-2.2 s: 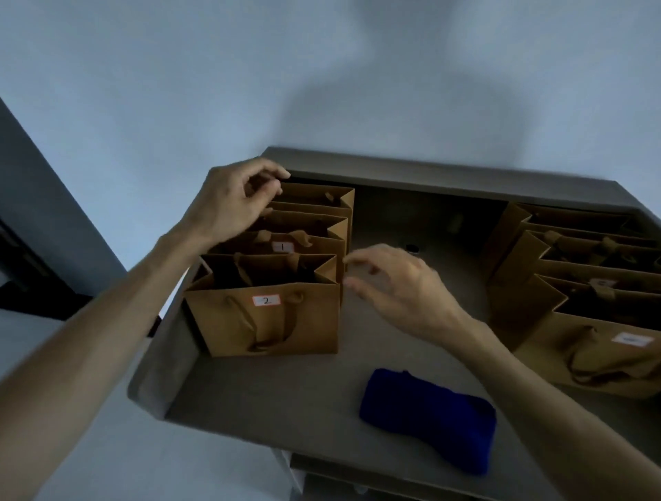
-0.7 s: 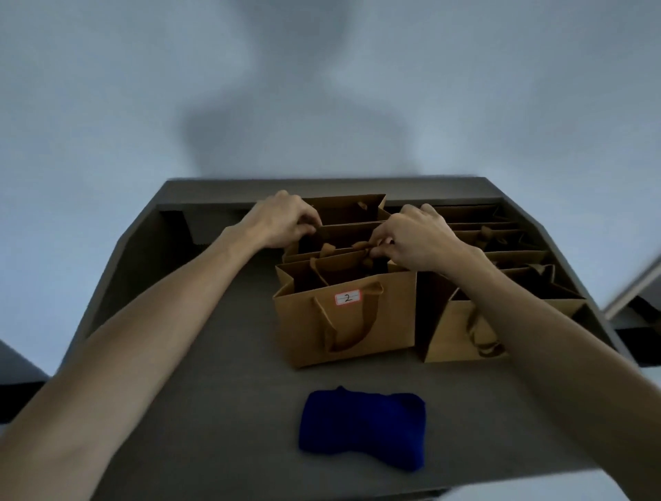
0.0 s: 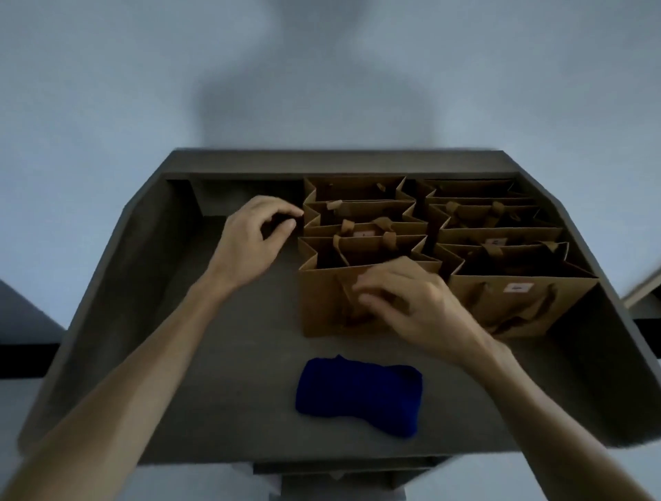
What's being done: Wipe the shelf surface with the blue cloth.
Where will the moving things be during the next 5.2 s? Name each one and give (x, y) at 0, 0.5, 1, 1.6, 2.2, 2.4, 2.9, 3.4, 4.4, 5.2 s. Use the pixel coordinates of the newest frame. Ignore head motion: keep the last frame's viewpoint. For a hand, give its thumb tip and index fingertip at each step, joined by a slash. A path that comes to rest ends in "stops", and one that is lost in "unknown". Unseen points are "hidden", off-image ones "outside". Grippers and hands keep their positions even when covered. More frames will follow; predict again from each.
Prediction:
blue cloth: (360, 394) (276, 390) (314, 390) (186, 339) (252, 385) (253, 337) (273, 238) (263, 315) (229, 230) (183, 357)
left hand: (290, 224)/(298, 211) (229, 334)/(239, 329) (326, 408)/(333, 359) (197, 342)/(184, 318) (257, 398)/(252, 359) (260, 344)/(253, 314) (280, 243)/(273, 224) (266, 332)/(262, 301) (222, 237)/(227, 218) (192, 371)/(182, 339)
right hand: (368, 297)/(355, 283) (284, 398)/(269, 366) (363, 366)/(356, 357) (346, 372)/(339, 359) (329, 382)/(318, 370) stops

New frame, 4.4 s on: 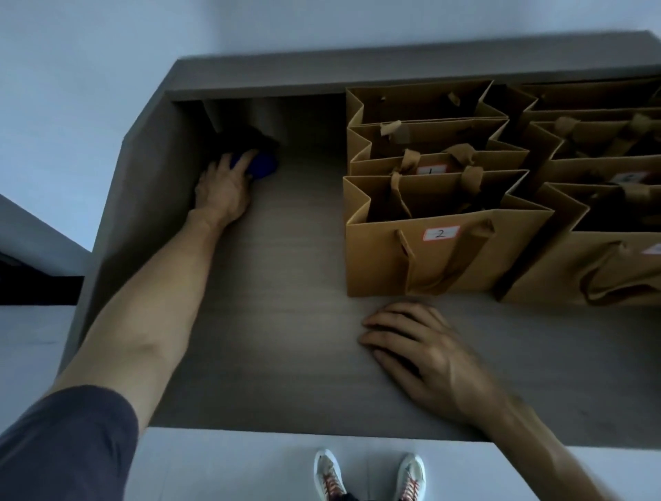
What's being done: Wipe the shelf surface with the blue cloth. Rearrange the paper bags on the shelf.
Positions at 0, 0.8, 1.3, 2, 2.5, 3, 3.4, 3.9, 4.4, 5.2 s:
blue cloth: (254, 165) (215, 317) (372, 365) (420, 392) (454, 80) (418, 6) (409, 35) stops
brown paper bag labeled 2: (436, 242) (436, 242) (436, 242) (436, 242) (436, 242) (436, 242) (436, 242) (436, 242) (436, 242) (377, 303)
left hand: (247, 175)/(251, 150) (225, 334)/(212, 298) (387, 391)/(372, 335) (389, 433)/(412, 362) (395, 134)/(440, 11) (377, 28)/outside (374, 53)/(394, 8) (359, 82)/(372, 74) (397, 234)/(402, 216) (295, 233)/(313, 213)
right hand: (377, 350)/(363, 337) (379, 353)/(364, 337) (448, 345)/(433, 325) (455, 421)/(442, 363) (507, 118)/(515, 36) (445, 29)/outside (433, 52)/(432, 12) (466, 51)/(464, 28) (510, 152)/(494, 139) (468, 223)/(447, 199)

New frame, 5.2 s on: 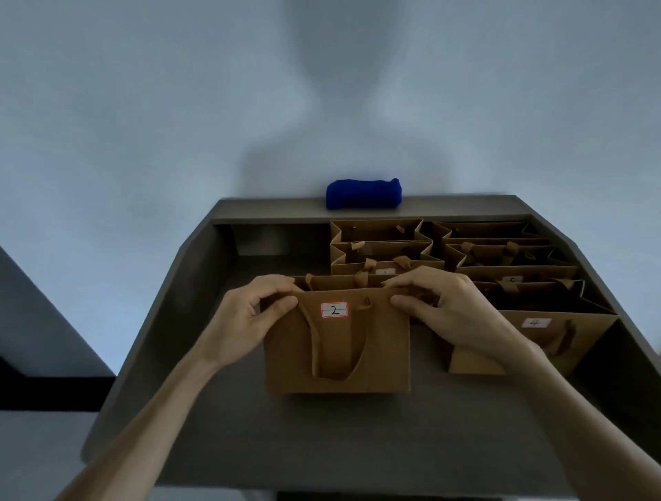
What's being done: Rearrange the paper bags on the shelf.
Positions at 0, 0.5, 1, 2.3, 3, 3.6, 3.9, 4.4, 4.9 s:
brown paper bag labeled 2: (338, 336) (249, 336) (271, 277) stops
brown paper bag labeled 1: (383, 261) (383, 261) (383, 261) (392, 278) (236, 403) (218, 394) (230, 369) (242, 339) (242, 339)
brown paper bag labeled 3: (378, 231) (378, 231) (378, 231) (378, 231) (378, 231) (378, 231) (378, 231) (378, 231) (382, 256)
left hand: (293, 303)/(304, 292) (200, 321)/(214, 312) (259, 284)/(268, 276) (347, 230)/(354, 229) (183, 327)/(193, 334) (233, 337)/(251, 323) (241, 313)/(254, 312) (264, 273)/(265, 272) (344, 241)/(349, 230)
right hand: (397, 298)/(384, 285) (296, 314)/(286, 307) (362, 275)/(351, 264) (435, 228)/(420, 230) (296, 356)/(289, 350) (262, 375)/(261, 352) (319, 336)/(316, 318) (383, 265)/(376, 256) (414, 246)/(407, 237)

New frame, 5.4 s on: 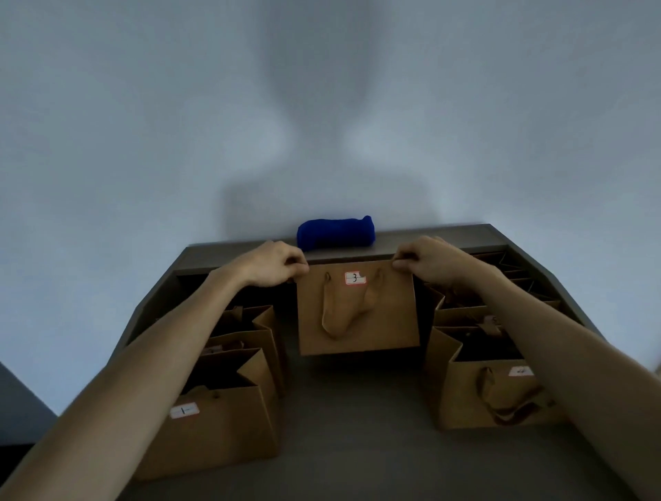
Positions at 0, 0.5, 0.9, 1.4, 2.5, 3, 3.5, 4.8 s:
brown paper bag labeled 3: (357, 305) (335, 290) (266, 301) (218, 296) stops
brown paper bag labeled 4: (501, 380) (501, 380) (501, 380) (501, 380) (513, 389) (490, 392) (367, 380) (343, 418)
brown paper bag labeled 5: (465, 309) (465, 309) (465, 309) (465, 309) (465, 309) (465, 309) (465, 309) (489, 330)
left hand: (309, 267)/(309, 271) (285, 275)/(290, 272) (215, 287)/(220, 284) (163, 305)/(168, 309) (480, 385)/(493, 356) (433, 336)/(450, 328) (324, 339)/(334, 333) (448, 308)/(447, 298)
right hand: (395, 262)/(392, 266) (375, 267)/(375, 267) (306, 283)/(304, 286) (262, 297)/(259, 300) (558, 355)/(543, 349) (523, 334)/(507, 335) (402, 334)/(389, 334) (538, 298)/(523, 291)

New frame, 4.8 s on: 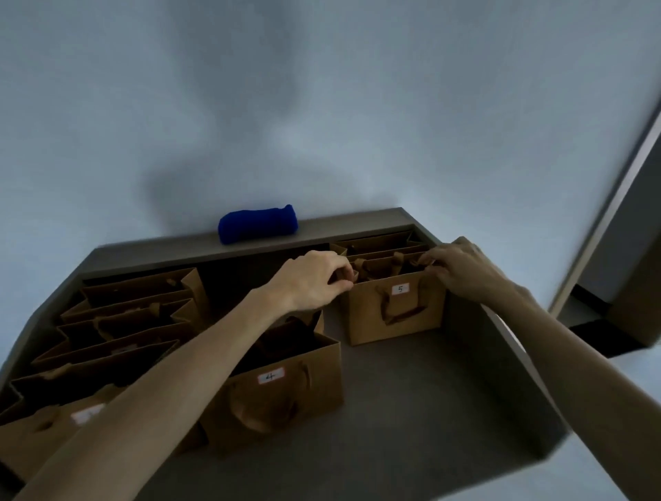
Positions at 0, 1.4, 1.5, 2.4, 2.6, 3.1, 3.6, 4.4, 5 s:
brown paper bag labeled 5: (397, 299) (334, 279) (321, 279) (266, 322) (264, 327) (265, 318) stops
brown paper bag labeled 7: (377, 245) (377, 245) (377, 245) (377, 245) (377, 245) (377, 245) (384, 271) (369, 257) (267, 275)
left hand: (354, 280)/(355, 273) (282, 264)/(291, 259) (268, 267)/(277, 262) (214, 321)/(226, 318) (216, 329)/(222, 328) (280, 286)/(287, 286) (358, 258)/(361, 239) (333, 235)/(337, 232) (225, 274)/(235, 269)
right hand: (430, 266)/(420, 261) (359, 239)/(345, 242) (346, 241)/(333, 243) (299, 307)/(287, 307) (297, 318)/(287, 319) (363, 271)/(355, 271) (407, 246)/(394, 241) (396, 224)/(385, 226) (294, 264)/(284, 260)

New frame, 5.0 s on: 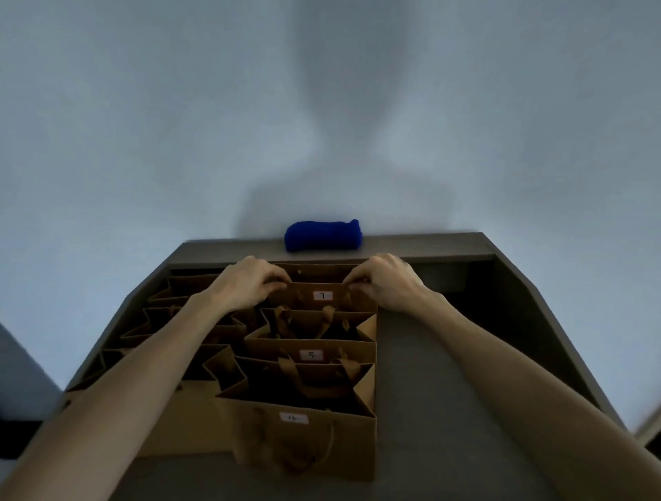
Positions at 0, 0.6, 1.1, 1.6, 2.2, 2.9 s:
brown paper bag labeled 1: (181, 411) (181, 411) (181, 411) (181, 411) (181, 411) (152, 395)
brown paper bag labeled 4: (299, 422) (299, 422) (299, 422) (304, 399) (310, 391) (310, 390)
brown paper bag labeled 7: (322, 290) (305, 289) stops
left hand: (283, 284)/(293, 280) (265, 297)/(277, 287) (289, 498)/(305, 495) (298, 444)/(307, 433) (192, 456)/(212, 453) (122, 411)/(154, 421)
right hand: (351, 284)/(342, 278) (368, 287)/(359, 275) (411, 346)/(400, 336) (371, 322)/(351, 331) (384, 347)/(367, 339) (374, 346)/(361, 344)

